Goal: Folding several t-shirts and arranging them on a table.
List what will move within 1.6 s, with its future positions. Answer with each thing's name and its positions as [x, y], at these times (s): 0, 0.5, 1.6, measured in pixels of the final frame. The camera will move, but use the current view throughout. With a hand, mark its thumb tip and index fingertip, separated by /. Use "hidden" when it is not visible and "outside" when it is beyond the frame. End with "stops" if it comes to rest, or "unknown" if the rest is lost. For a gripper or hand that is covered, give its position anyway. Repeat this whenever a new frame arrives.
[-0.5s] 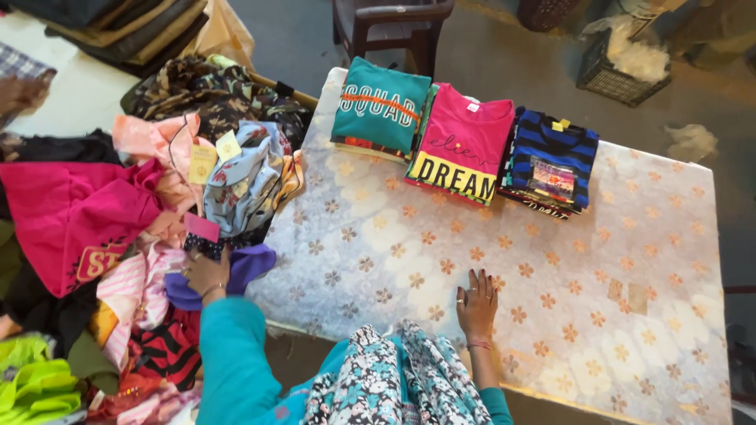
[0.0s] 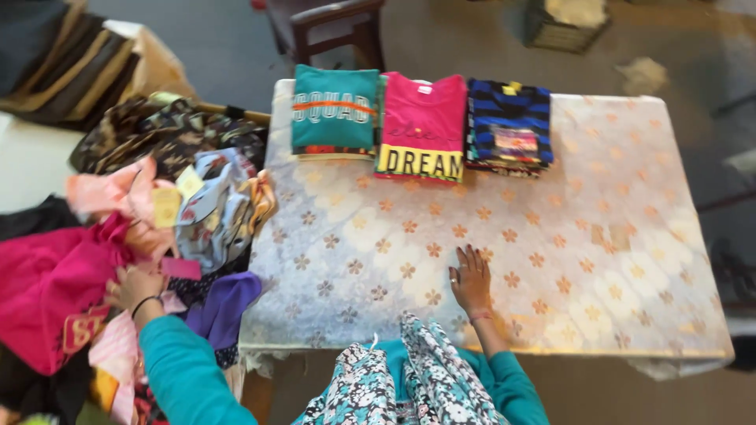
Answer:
bright pink t-shirt with hang tag: [57, 287] [302, 250] [335, 252]
left hand: [163, 263]/[134, 264] [339, 262]/[321, 254] [392, 258]/[378, 249]

